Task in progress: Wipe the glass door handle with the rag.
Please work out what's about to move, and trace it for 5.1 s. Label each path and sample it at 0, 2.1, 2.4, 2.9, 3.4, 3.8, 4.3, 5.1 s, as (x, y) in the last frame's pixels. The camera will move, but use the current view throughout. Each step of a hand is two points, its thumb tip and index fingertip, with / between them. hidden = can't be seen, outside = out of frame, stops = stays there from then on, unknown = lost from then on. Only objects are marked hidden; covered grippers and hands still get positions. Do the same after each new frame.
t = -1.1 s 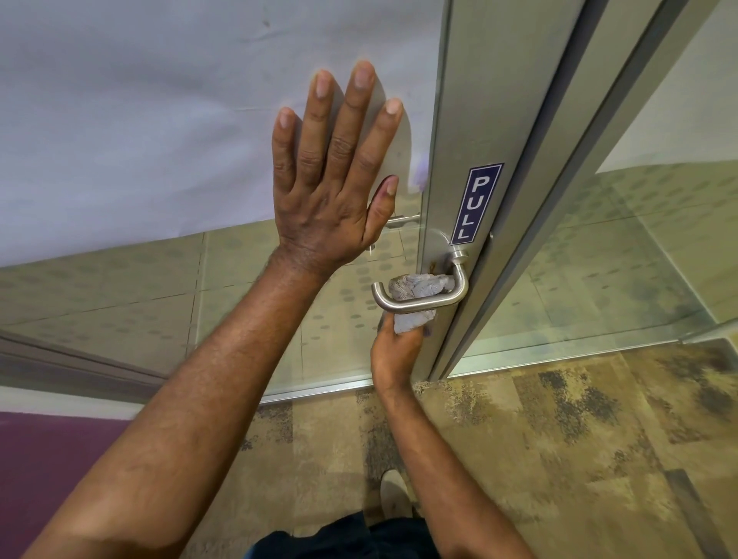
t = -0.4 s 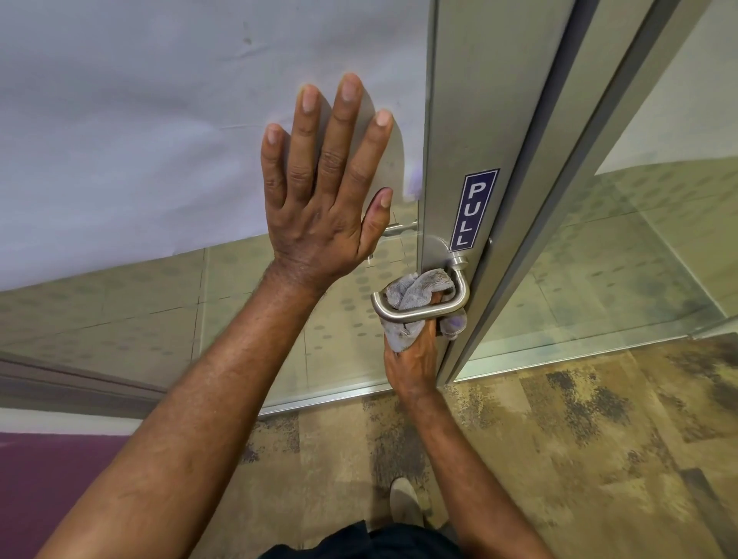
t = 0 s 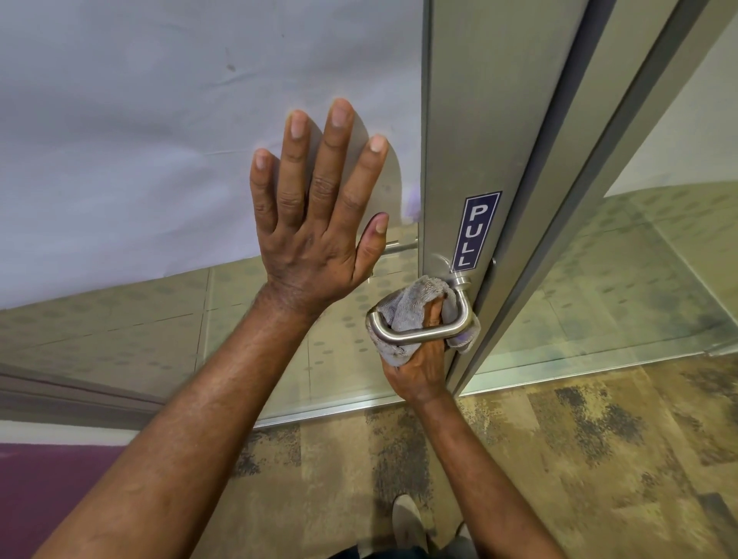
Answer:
grey cleaning rag: (417, 316) (427, 349) (455, 357) (520, 365) (461, 305) (461, 305) (462, 302) (465, 310)
left hand: (372, 210)/(359, 135) (376, 205)/(362, 132) (373, 195)/(354, 127) (371, 202)/(357, 128) stops
right hand: (376, 325)/(408, 283) (412, 359)/(412, 329) (446, 368)/(454, 333) (533, 360)/(536, 328) (462, 318)/(447, 283) (466, 319)/(453, 281) (487, 322)/(475, 275) (470, 322)/(454, 290)

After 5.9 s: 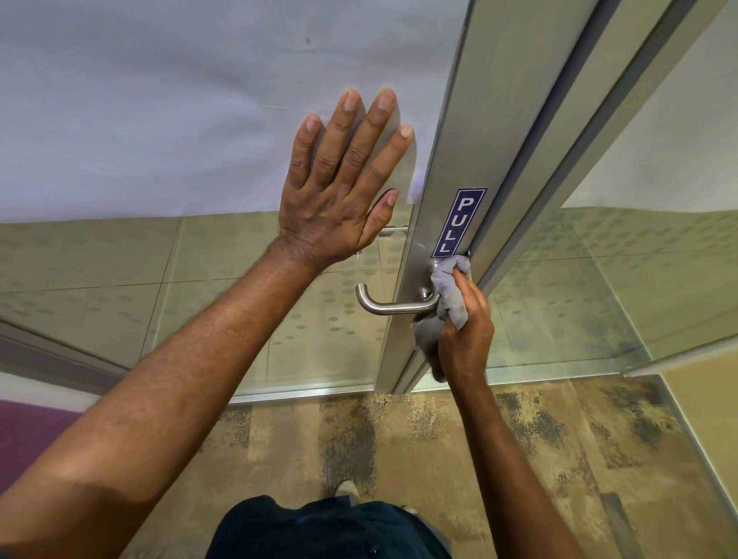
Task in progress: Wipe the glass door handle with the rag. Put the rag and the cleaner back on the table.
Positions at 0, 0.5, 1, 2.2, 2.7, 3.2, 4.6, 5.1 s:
grey cleaning rag: (443, 307) (420, 327) (390, 335) (382, 347) (392, 349) (403, 352) outside outside
right hand: (446, 292)/(446, 284) (420, 323)/(430, 304) (413, 323)/(420, 307) (409, 328)/(403, 329) unknown

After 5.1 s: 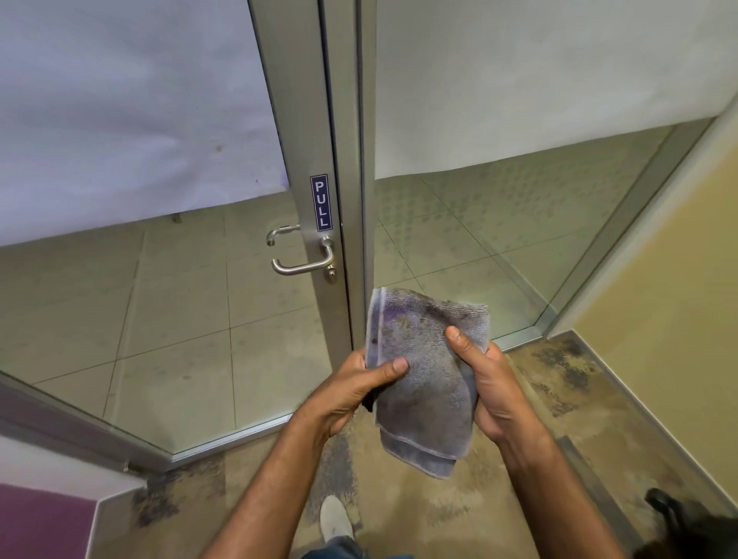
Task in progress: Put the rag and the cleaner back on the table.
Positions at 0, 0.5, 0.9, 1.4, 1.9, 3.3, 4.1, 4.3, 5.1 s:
grey cleaning rag: (424, 375) (414, 391) (426, 416) outside outside outside outside outside outside
left hand: (413, 359)/(410, 343) (398, 366)/(405, 355) (400, 409)/(406, 374) (376, 550)/(416, 516) outside outside outside outside outside
right hand: (446, 334)/(433, 328) (441, 397)/(443, 357) (466, 426)/(464, 376) outside outside outside outside outside outside

